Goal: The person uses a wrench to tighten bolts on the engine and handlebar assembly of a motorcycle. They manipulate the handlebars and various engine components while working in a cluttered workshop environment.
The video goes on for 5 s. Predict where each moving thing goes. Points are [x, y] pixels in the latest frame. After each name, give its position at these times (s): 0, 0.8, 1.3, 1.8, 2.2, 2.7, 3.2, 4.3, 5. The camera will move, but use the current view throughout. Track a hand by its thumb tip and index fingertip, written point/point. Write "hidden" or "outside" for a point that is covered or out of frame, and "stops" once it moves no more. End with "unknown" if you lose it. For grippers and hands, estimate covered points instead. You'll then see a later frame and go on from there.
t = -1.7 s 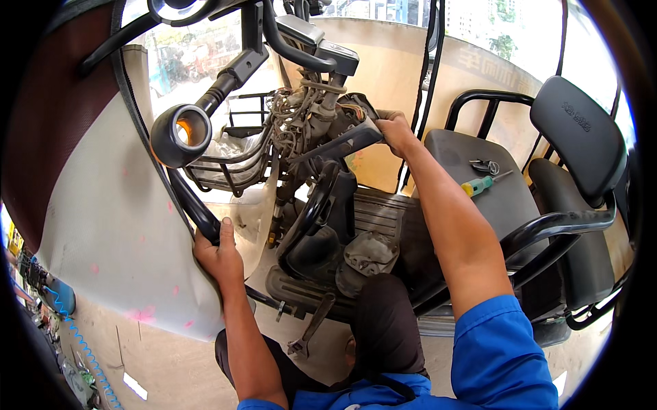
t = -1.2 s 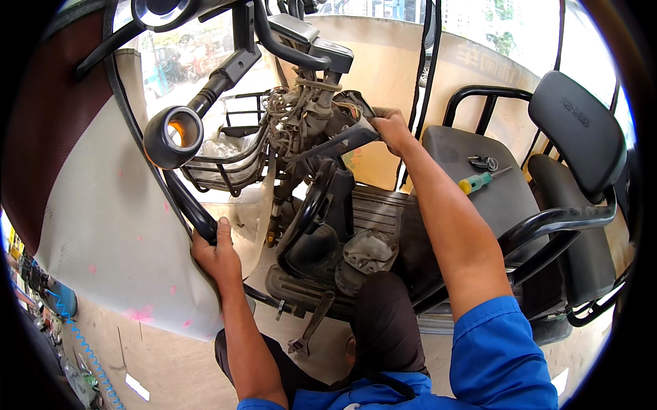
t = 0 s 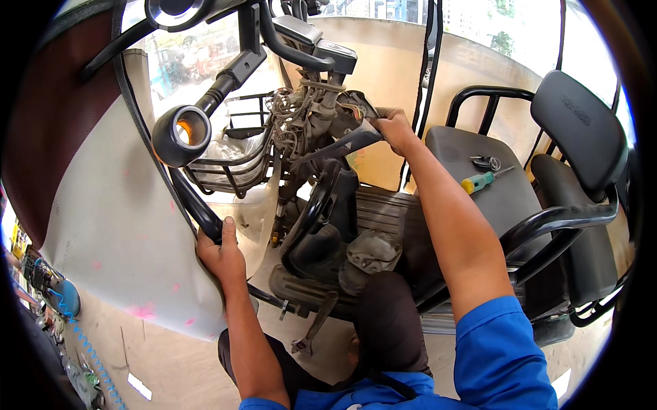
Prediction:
left hand: [228, 218]/[227, 230] [227, 220]/[225, 232] [228, 220]/[226, 232] [228, 220]/[226, 230] [227, 220]/[226, 230] [227, 220]/[226, 229] [225, 220]/[223, 229] [270, 249]/[249, 233] [289, 145]/[263, 131]

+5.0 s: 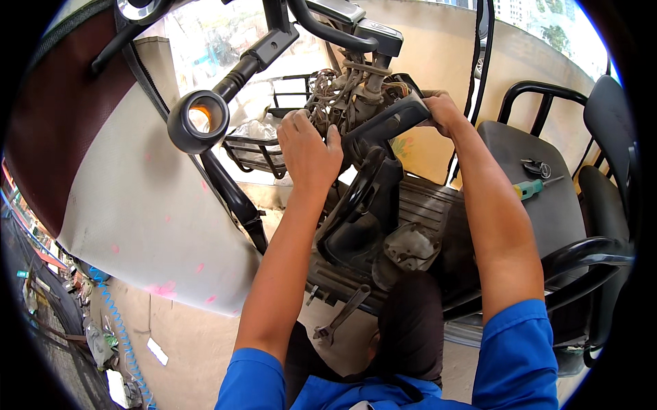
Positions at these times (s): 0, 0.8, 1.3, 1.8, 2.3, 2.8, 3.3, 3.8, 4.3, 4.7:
left hand: [330, 129]/[303, 113] [339, 141]/[332, 132] [386, 146]/[374, 114] [382, 149]/[375, 117] [382, 151]/[377, 115] [379, 150]/[377, 119] [371, 157]/[373, 123] [368, 170]/[366, 136] stops
right hand: [416, 102]/[408, 99] [416, 102]/[408, 99] [416, 102]/[409, 98] [416, 103]/[409, 98] [416, 100]/[408, 98] [415, 98]/[413, 100] [402, 87]/[408, 98] [398, 99]/[418, 97] [399, 101]/[421, 95] [400, 101]/[424, 93]

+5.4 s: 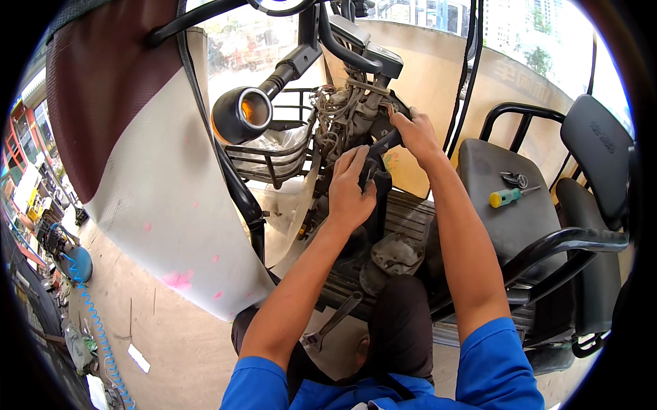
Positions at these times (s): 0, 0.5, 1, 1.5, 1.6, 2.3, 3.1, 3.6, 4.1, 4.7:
black plastic cover panel: [383, 143] [387, 135] [378, 137] [376, 132] [377, 132] [371, 145] [371, 149] stops
left hand: [368, 182]/[365, 147] [378, 171]/[374, 133] [349, 163]/[338, 143] [339, 153]/[338, 146] [340, 154]/[339, 147] [338, 165]/[338, 159] [329, 175]/[328, 163] [328, 181]/[322, 159] [327, 184]/[325, 163] [328, 188]/[330, 164]
right hand: [394, 117]/[403, 124] [400, 106]/[401, 116] [399, 102]/[398, 116] [390, 101]/[393, 116] [391, 103]/[395, 116] [390, 118]/[406, 110] [392, 124]/[412, 111] stops

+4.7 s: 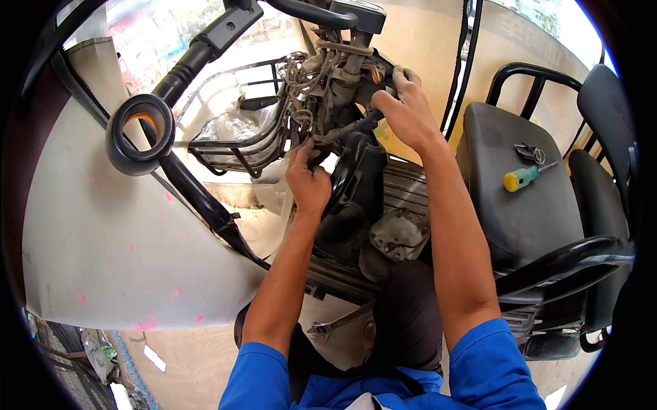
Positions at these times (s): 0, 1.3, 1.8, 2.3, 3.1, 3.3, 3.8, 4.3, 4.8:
black plastic cover panel: [356, 124] [364, 119] [366, 120] [367, 119] [373, 111] stops
left hand: [314, 169]/[314, 142] [312, 136]/[315, 137] [315, 135]/[320, 134] [319, 136]/[321, 132] [317, 130]/[323, 128] [318, 128]/[323, 126] [316, 125]/[323, 127] [327, 166]/[320, 166] [343, 301]/[339, 309]
right hand: [380, 95]/[401, 72] [387, 95]/[404, 70] [387, 95]/[401, 71] [389, 94]/[402, 70] [397, 80]/[394, 87] [398, 76]/[394, 84] [399, 74]/[394, 83] [390, 61]/[384, 74] [390, 73]/[389, 83]

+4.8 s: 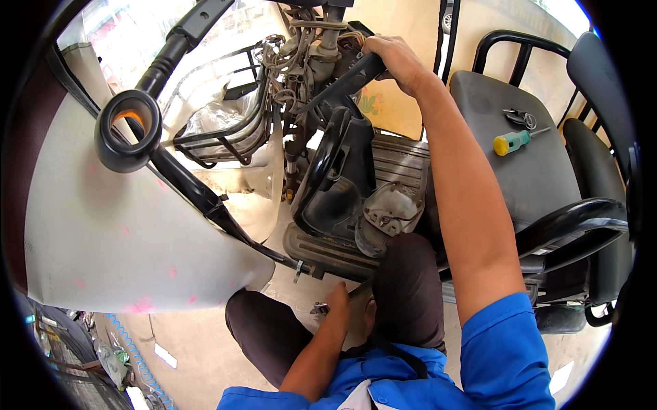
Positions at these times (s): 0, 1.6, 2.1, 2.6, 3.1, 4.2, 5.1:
large adjustable wrench: [344, 298] [317, 290] [339, 140] [362, 91] [372, 88] [386, 98] [441, 90]
black plastic cover panel: [349, 82] [344, 83] [352, 74] [346, 77] [358, 75] [364, 65] [357, 70]
left hand: [342, 281]/[340, 289] [342, 297]/[333, 301] [350, 150]/[342, 159] [372, 92]/[371, 91] [380, 91]/[377, 87] [394, 100]/[378, 87] [395, 101]/[367, 63]
right hand: [364, 47]/[364, 57] [357, 49]/[360, 59] [354, 48]/[356, 59] [361, 51]/[360, 61] [368, 52]/[363, 61] [370, 66]/[384, 61] [363, 74]/[401, 61]

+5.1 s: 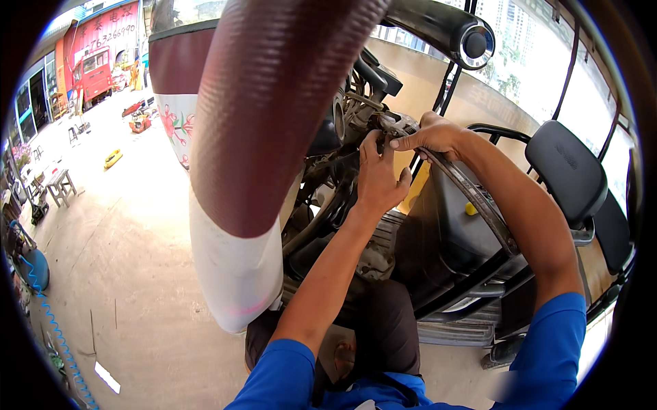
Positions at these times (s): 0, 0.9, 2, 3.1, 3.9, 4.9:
large adjustable wrench: [450, 167] [456, 113] [451, 117] [440, 111] [435, 106] [440, 108]
right hand: [392, 147]/[414, 143] [407, 141]/[418, 120] [415, 128]/[425, 119] [409, 124]/[409, 119] [399, 126]/[403, 109] [393, 127]/[402, 110]

